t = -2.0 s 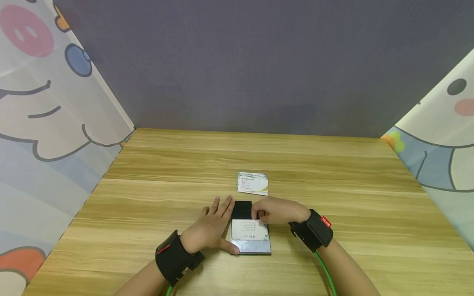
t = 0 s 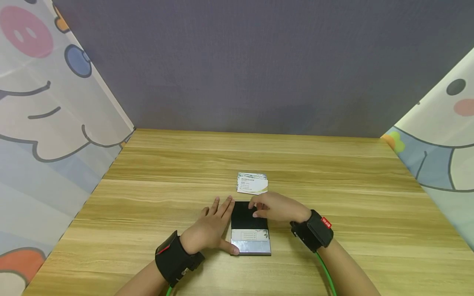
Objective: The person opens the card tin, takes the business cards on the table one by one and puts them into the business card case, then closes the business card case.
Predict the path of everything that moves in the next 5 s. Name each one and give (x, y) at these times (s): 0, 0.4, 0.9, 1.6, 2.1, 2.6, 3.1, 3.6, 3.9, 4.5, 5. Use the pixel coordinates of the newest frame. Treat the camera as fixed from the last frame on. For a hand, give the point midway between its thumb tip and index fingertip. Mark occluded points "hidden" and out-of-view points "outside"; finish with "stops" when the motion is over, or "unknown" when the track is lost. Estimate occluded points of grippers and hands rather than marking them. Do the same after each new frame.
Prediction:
right hand: (251, 217) (258, 199) (263, 186) (263, 189) (263, 189) (263, 189) (263, 187) (261, 194) (260, 198) (262, 191) (263, 188)

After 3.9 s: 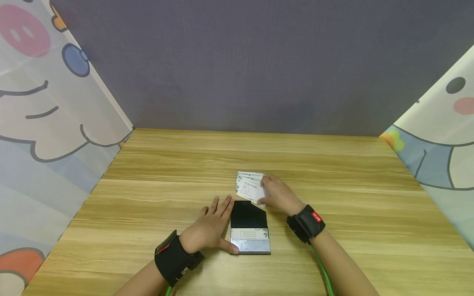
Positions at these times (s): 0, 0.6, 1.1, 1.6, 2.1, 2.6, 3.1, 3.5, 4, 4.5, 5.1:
white business card with yellow curve: (254, 192) (254, 192) (253, 190) (250, 207) (250, 217) (249, 227) (249, 230) (249, 233) stops
right hand: (259, 197) (261, 191) (262, 188) (258, 202) (258, 211) (257, 220) (256, 226) (255, 231) (254, 232) (253, 232) (258, 198)

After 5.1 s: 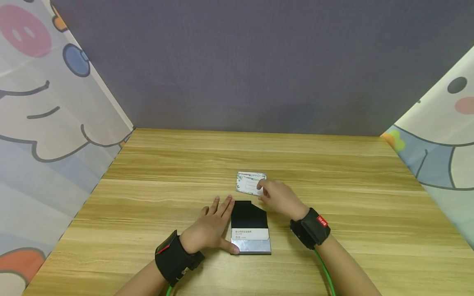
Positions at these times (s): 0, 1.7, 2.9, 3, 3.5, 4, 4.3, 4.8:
business card with green leaf border: (252, 187) (252, 186) (251, 198) (250, 204) (250, 219) (250, 228) (250, 230) (250, 233)
right hand: (258, 198) (261, 190) (261, 194) (260, 199) (260, 214) (259, 221) (258, 225) (256, 230)

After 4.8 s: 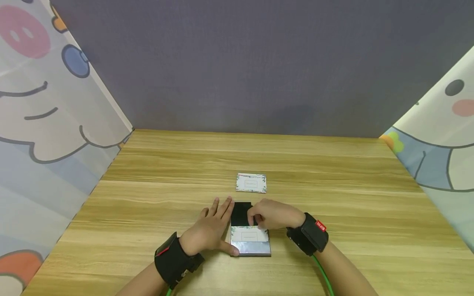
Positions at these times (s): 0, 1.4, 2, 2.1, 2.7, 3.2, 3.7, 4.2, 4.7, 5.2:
business card with green leaf border: (251, 183) (252, 183) (252, 183) (252, 183) (252, 183) (251, 184) (251, 186) (251, 190) (250, 208) (250, 221)
right hand: (256, 232) (261, 184) (258, 190) (259, 190) (259, 187) (260, 187) (262, 183) (262, 186) (260, 201) (260, 215)

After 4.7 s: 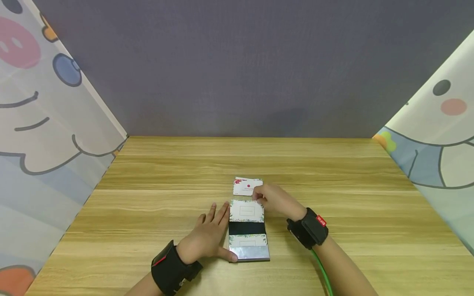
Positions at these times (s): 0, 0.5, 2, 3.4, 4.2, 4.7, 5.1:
business card with green leaf border: (247, 211) (247, 225) (247, 240) stops
right hand: (257, 205) (257, 218) (249, 239) (257, 189) stops

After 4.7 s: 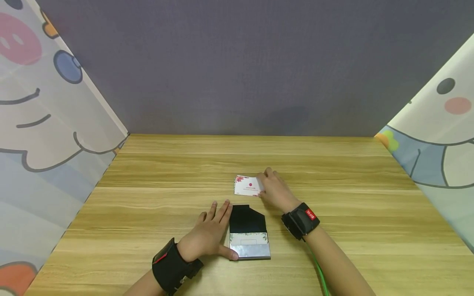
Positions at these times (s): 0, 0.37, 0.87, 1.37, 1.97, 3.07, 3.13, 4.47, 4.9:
business card with red flowers: (250, 186) (251, 187) (250, 188) (247, 195) (247, 208) (249, 224) (249, 224) (249, 236) (249, 238)
right hand: (258, 189) (258, 188) (259, 187) (256, 193) (258, 206) (259, 222) (259, 222) (254, 235) (253, 237)

